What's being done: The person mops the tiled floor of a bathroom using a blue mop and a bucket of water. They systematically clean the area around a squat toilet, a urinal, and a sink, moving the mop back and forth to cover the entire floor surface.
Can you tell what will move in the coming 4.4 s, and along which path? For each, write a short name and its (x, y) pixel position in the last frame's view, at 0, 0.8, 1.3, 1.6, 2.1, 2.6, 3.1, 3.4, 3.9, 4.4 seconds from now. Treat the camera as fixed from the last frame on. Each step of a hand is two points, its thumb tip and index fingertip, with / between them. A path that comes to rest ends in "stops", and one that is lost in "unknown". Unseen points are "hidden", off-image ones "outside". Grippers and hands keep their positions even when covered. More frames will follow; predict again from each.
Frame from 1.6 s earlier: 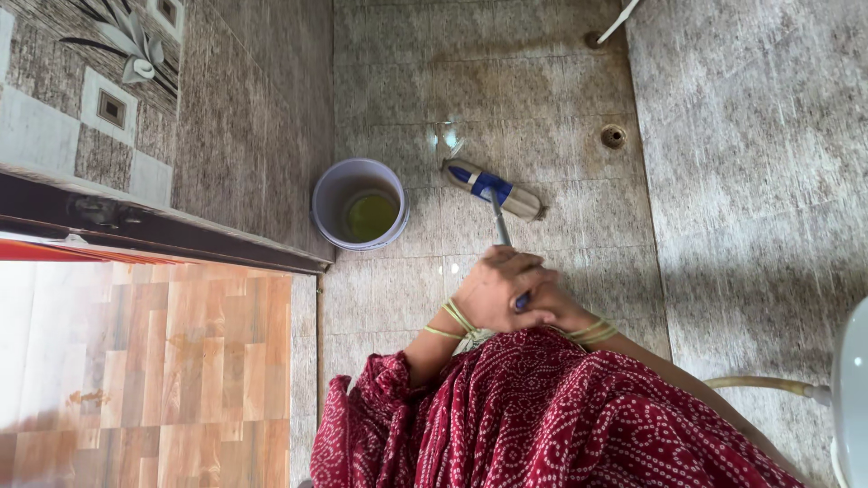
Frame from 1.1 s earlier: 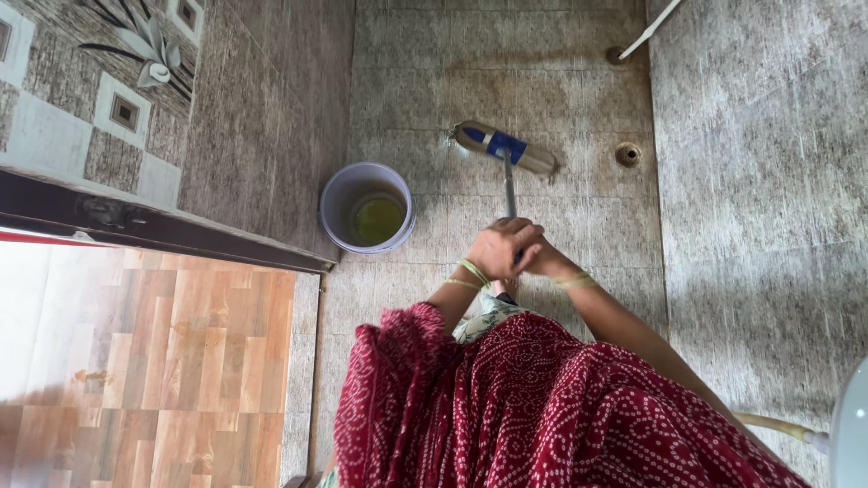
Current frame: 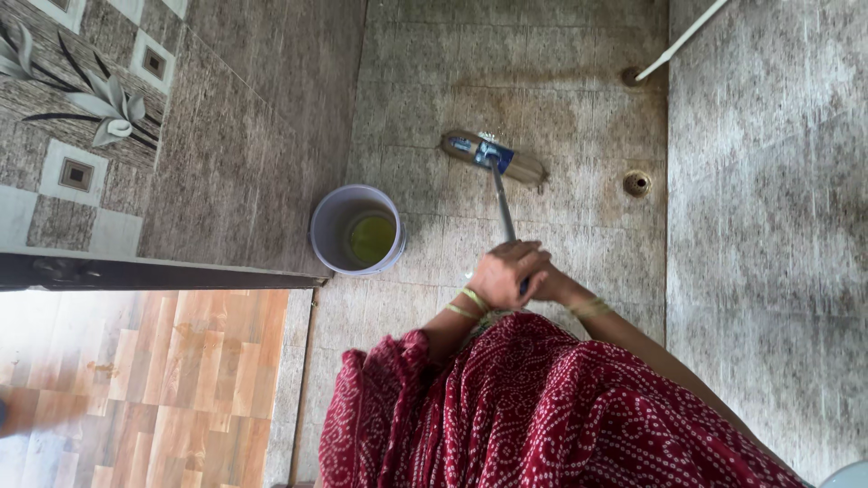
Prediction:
blue flat mop with grey handle: (494, 159) (511, 135) (499, 52) (492, 20) (472, 8) outside outside outside outside outside
left hand: (544, 270)/(545, 254) (556, 249)/(560, 232) (526, 165)/(529, 153) (509, 139)/(514, 128) (482, 98)/(489, 93) (485, 100)/(493, 86) (465, 55)/(479, 57) (477, 32)/(489, 30) outside outside
right hand: (505, 279)/(506, 281) (506, 280)/(497, 259) (495, 193)/(495, 193) (486, 173)/(485, 176) (465, 152)/(460, 144) (465, 131)/(465, 123) (443, 107)/(443, 93) (458, 88)/(456, 85) (476, 43)/(478, 43) (476, 40)/(479, 33)

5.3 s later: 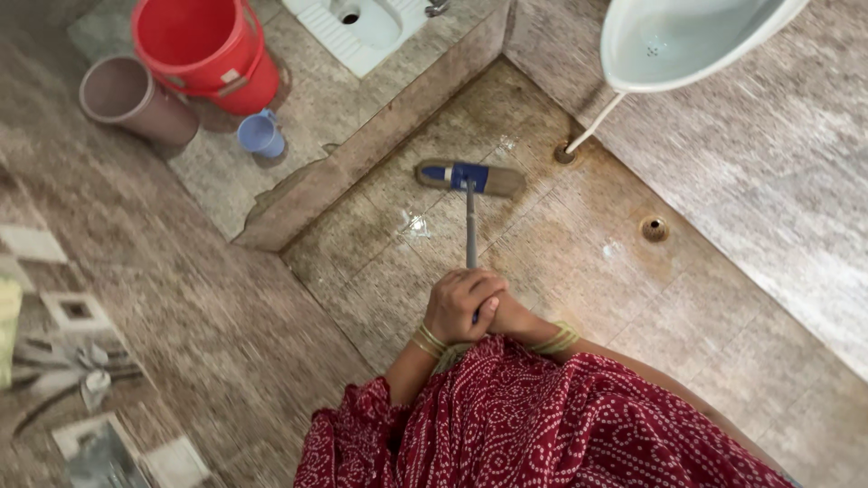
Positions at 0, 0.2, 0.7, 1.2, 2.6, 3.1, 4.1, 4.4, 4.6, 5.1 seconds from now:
blue flat mop with grey handle: (469, 179) (470, 180) (477, 124) (462, 162) (467, 74) (482, 49) (501, 81) (487, 82) (473, 101) (547, 119)
left hand: (494, 295)/(501, 284) (487, 300)/(494, 287) (481, 283)/(487, 270) (455, 280)/(466, 273) (401, 143)/(414, 150) (409, 166)/(422, 163) (400, 177)/(416, 175) (404, 178)/(423, 179) (403, 188)/(422, 188) (470, 211)/(486, 208)
right hand: (461, 307)/(452, 289) (457, 305)/(453, 285) (454, 283)/(452, 271) (429, 288)/(426, 277) (395, 189)/(396, 190) (406, 190)/(413, 178) (403, 195)/(412, 186) (401, 205)/(402, 210) (394, 210)/(396, 212) (456, 225)/(459, 220)

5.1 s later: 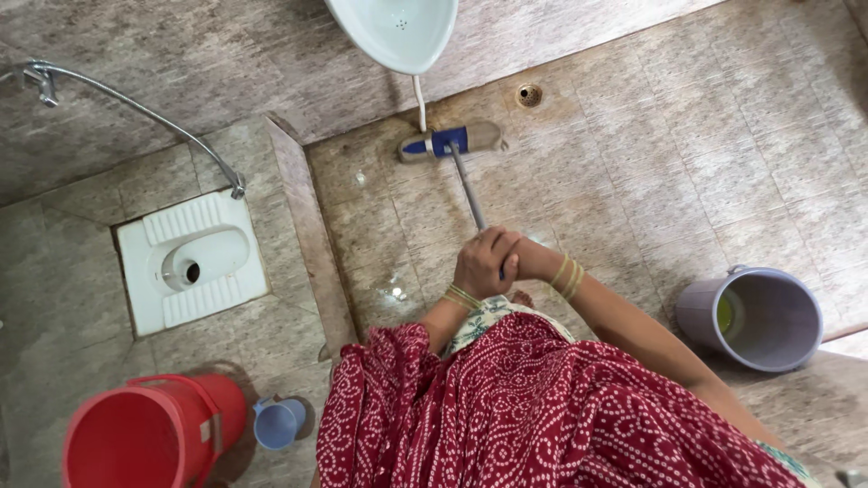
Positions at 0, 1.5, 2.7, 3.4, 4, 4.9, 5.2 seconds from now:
blue flat mop with grey handle: (450, 142) (548, 81) (571, 48) (634, 67) (665, 63) outside outside
left hand: (515, 255)/(516, 238) (643, 206)/(642, 190) (669, 187)/(669, 164) (742, 187)/(736, 165) (795, 170)/(791, 148) (820, 55)/(814, 36) outside
right hand: (495, 270)/(491, 265) (590, 224)/(589, 225) (617, 220)/(609, 203) (670, 214)/(670, 214) (698, 204)/(698, 204) (726, 128)/(724, 125) (771, 100)/(776, 100)

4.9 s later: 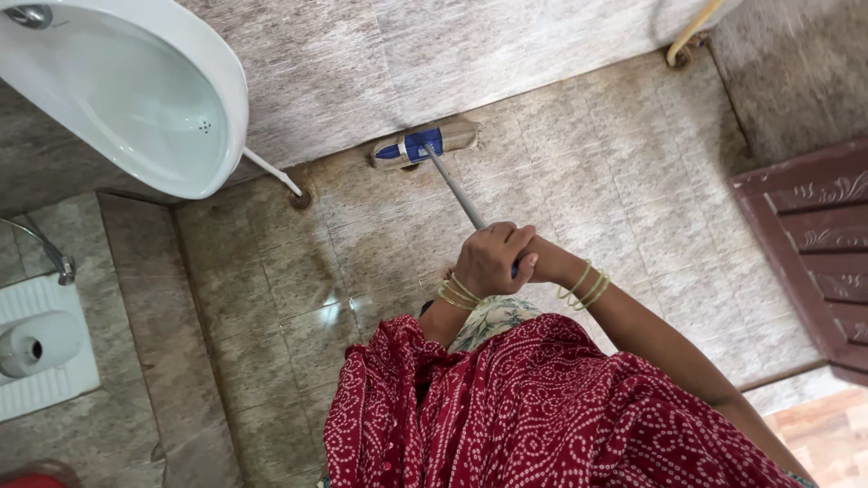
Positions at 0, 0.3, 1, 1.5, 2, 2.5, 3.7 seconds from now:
blue flat mop with grey handle: (425, 146) (423, 146) (469, 159) (540, 178) (513, 171) (608, 246) (683, 250)
left hand: (531, 254)/(531, 230) (554, 236)/(548, 211) (544, 179)/(541, 168) (683, 214)/(669, 206) (639, 217)/(627, 204) (768, 289)/(745, 273) outside
right hand: (508, 270)/(508, 266) (531, 259)/(536, 259) (511, 211)/(518, 206) (623, 247)/(608, 243) (591, 242)/(582, 239) (695, 309)/(683, 304) (792, 287)/(784, 286)

